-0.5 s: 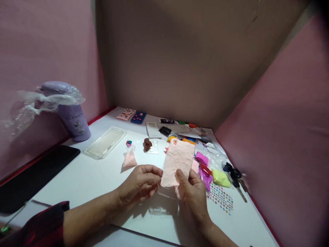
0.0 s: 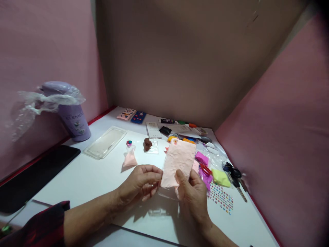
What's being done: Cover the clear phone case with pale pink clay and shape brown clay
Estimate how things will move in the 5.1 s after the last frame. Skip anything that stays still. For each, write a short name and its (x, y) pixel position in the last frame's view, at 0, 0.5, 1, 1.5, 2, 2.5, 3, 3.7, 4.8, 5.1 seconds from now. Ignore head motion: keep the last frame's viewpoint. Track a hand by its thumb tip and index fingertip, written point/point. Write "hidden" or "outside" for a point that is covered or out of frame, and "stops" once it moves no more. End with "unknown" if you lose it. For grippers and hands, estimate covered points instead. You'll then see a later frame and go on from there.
clear phone case covered with pale pink clay: (178, 167) (178, 166) (171, 167) (165, 162) (162, 166) stops
left hand: (164, 176)/(163, 176) (167, 178)/(162, 180) (170, 181)/(171, 181) (167, 174)/(168, 173) (163, 168)/(169, 171) (162, 168)/(165, 170) (163, 170)/(164, 175) stops
right hand: (178, 170)/(177, 166) (178, 170)/(176, 168) (174, 172)/(170, 170) (171, 174)/(167, 170) (162, 184)/(162, 171) (166, 178)/(162, 170) (156, 189)/(157, 172) (157, 184)/(159, 171) stops

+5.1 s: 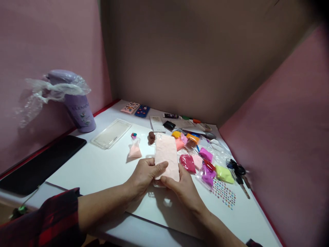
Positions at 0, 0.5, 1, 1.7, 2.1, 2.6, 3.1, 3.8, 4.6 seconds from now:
clear phone case covered with pale pink clay: (167, 158) (165, 158) (165, 157) (164, 156) (165, 157) (166, 157) (163, 155) (163, 155) (161, 153)
left hand: (170, 162)/(170, 168) (169, 161)/(170, 165) (168, 160)/(168, 167) (167, 159)/(168, 163) (168, 159)/(167, 164) (168, 160)/(168, 165) (167, 157)/(167, 160) (165, 156)/(167, 158) (163, 154)/(165, 155)
right hand: (163, 175)/(166, 163) (165, 177)/(168, 162) (167, 177)/(166, 160) (168, 173)/(167, 159) (161, 180)/(163, 163) (165, 176)/(164, 162) (172, 170)/(170, 160) (168, 176)/(169, 164) (173, 174)/(175, 162)

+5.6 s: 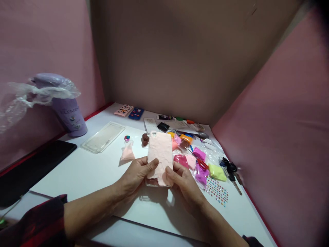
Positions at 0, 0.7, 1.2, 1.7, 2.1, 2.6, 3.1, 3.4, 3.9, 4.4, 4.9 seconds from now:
clear phone case covered with pale pink clay: (160, 158) (164, 156) (166, 154) (166, 155) (166, 154) (164, 154) (166, 154) (168, 153) stops
left hand: (160, 159)/(164, 161) (168, 176)/(167, 169) (167, 176)/(152, 150) (169, 181)/(155, 151) (166, 179)/(159, 154) (167, 177)/(162, 162) (166, 178)/(165, 163) (163, 174)/(164, 160) (162, 175)/(161, 165) stops
right hand: (167, 167)/(162, 167) (169, 165)/(163, 165) (166, 169)/(165, 171) (164, 171)/(163, 171) (167, 169)/(167, 172) (167, 170)/(166, 174) (170, 169)/(168, 170) (171, 167)/(168, 167) (169, 169)/(167, 170) (169, 169)/(169, 172) (171, 167)/(172, 172)

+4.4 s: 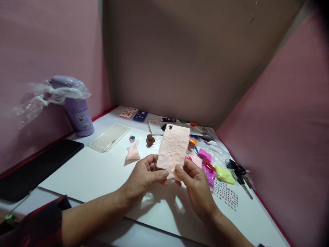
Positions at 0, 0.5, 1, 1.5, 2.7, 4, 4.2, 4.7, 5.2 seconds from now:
left hand: (171, 173)/(169, 162) (170, 171)/(169, 161) (170, 172)/(170, 159) (170, 170)/(168, 158) (175, 181)/(165, 148) (171, 174)/(169, 155) (170, 172)/(166, 153) (174, 179)/(169, 153) (168, 175)/(166, 153)
right hand: (177, 166)/(176, 170) (179, 164)/(179, 170) (180, 164)/(180, 169) (179, 164)/(179, 168) (180, 164)/(179, 169) (181, 166)/(181, 172) (182, 165)/(182, 172) (179, 167)/(180, 174) (181, 165)/(181, 171)

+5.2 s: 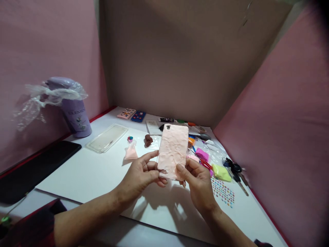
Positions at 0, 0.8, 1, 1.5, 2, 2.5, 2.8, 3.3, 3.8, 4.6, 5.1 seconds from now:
left hand: (165, 174)/(164, 153) (169, 175)/(167, 154) (165, 171)/(166, 152) (169, 177)/(160, 148) (171, 178)/(162, 151) (168, 173)/(162, 150) (169, 172)/(161, 149) (170, 175)/(161, 150) (171, 181)/(163, 150) (170, 175)/(165, 152) (168, 173)/(161, 151)

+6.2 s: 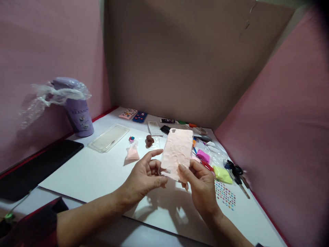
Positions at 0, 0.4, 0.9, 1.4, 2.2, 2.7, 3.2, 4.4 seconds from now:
clear phone case covered with pale pink clay: (177, 154) (177, 154) (178, 154) (176, 152) (172, 154) (160, 153) (157, 150) (161, 154)
left hand: (170, 180)/(164, 152) (168, 173)/(164, 153) (166, 171)/(164, 154) (167, 166)/(167, 168) (165, 165)/(165, 167) (163, 159)/(169, 157) (163, 158)/(170, 159) (162, 161)/(171, 160)
right hand: (181, 164)/(181, 171) (180, 165)/(181, 172) (183, 164)/(182, 170) (181, 166)/(181, 172) (182, 165)/(178, 172) (179, 163)/(173, 173) (177, 164)/(173, 174) (177, 162)/(176, 177)

